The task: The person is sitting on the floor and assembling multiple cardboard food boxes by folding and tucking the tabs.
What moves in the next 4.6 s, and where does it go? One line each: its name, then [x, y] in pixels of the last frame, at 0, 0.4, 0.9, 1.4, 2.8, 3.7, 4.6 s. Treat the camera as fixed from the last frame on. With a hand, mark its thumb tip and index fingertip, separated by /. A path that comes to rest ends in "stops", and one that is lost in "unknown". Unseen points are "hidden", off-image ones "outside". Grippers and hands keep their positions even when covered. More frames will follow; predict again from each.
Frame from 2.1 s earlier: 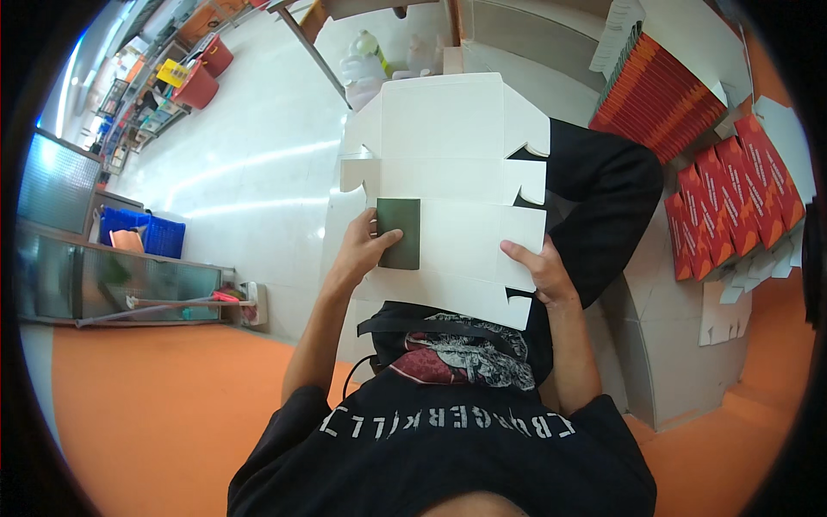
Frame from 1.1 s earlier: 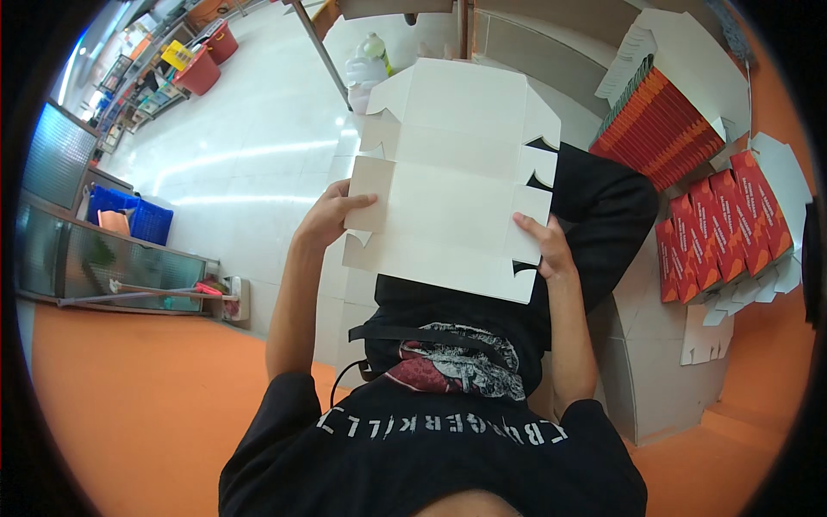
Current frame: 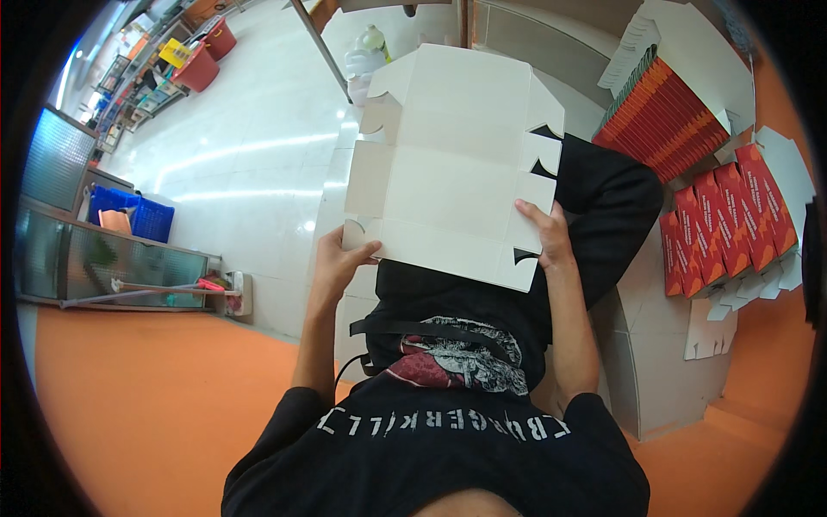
left hand: [377, 241]/[372, 233] [390, 234]/[384, 238] [399, 245]/[399, 239] [393, 238]/[391, 222] [379, 261]/[376, 251] [371, 268]/[347, 244] [363, 260]/[343, 226]

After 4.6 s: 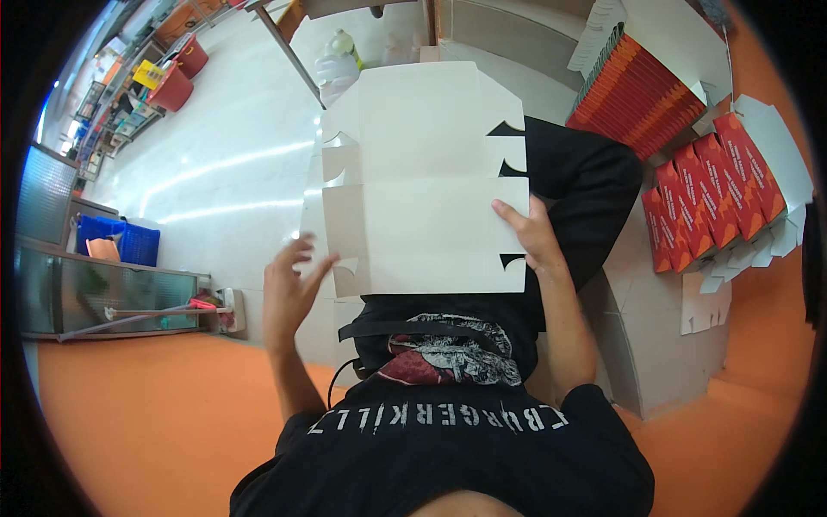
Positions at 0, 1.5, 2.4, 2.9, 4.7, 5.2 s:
stack of flat white cardboard box blanks: [426, 178] [401, 186] [403, 191] [408, 198] [393, 207] [390, 210]
left hand: [344, 266]/[322, 234] [360, 224]/[357, 216] [349, 226]/[345, 218] [351, 223]/[349, 217] [444, 260]/[428, 255] [444, 253]/[426, 262]
right hand: [495, 201]/[493, 191] [479, 201]/[485, 189] [475, 216]/[485, 213] [464, 234]/[456, 221] [452, 268]/[443, 251] [444, 225]/[437, 223]

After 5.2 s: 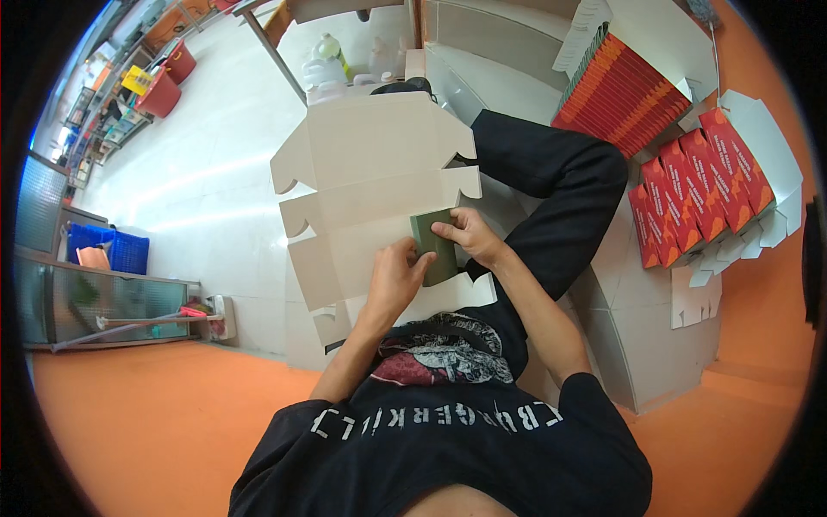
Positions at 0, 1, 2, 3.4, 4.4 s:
left hand: [432, 255]/[414, 264] [455, 278]/[453, 249] [317, 246]/[311, 239] [333, 254]/[331, 246] [335, 248]/[336, 241]
right hand: [431, 227]/[424, 225] [467, 237]/[462, 223] [467, 183]/[486, 162] [459, 166]/[459, 161] [439, 191]/[448, 196]

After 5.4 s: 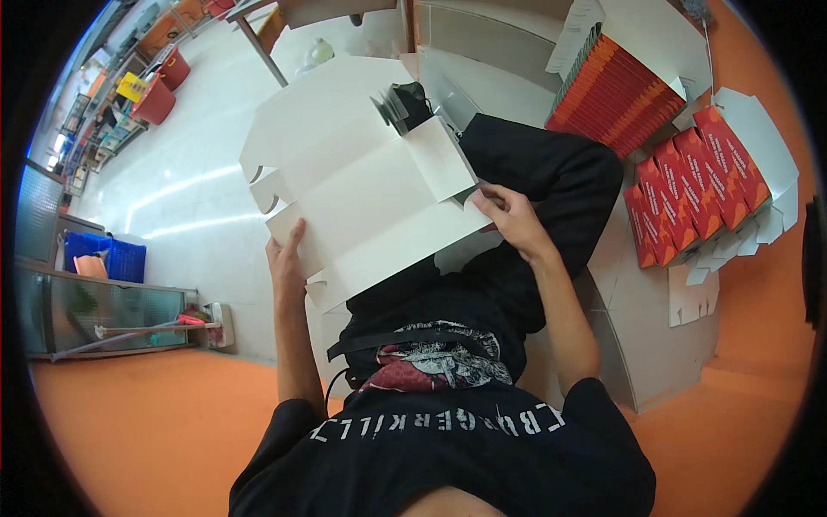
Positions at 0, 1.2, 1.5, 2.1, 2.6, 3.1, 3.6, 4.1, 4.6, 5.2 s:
stack of flat white cardboard box blanks: [355, 181] [362, 172] [366, 175] [370, 172] [372, 171] [377, 170] [376, 175] [374, 192] [358, 155] [355, 173]
left hand: [300, 220]/[300, 215] [316, 206]/[312, 202] [311, 210]/[309, 207] [313, 202]/[314, 200] [307, 199]/[308, 198] [304, 196]/[300, 192] [304, 194]/[300, 194] [310, 230]/[312, 226] [284, 185]/[284, 188] [279, 194]/[278, 191]
right hand: [473, 196]/[477, 190] [454, 206]/[459, 199] [471, 209]/[466, 211] [432, 247]/[428, 235] [421, 259]/[413, 243] [420, 264]/[404, 265] [416, 256]/[410, 261] [444, 289]/[494, 230] [461, 197]/[460, 161] [424, 189]/[418, 185]

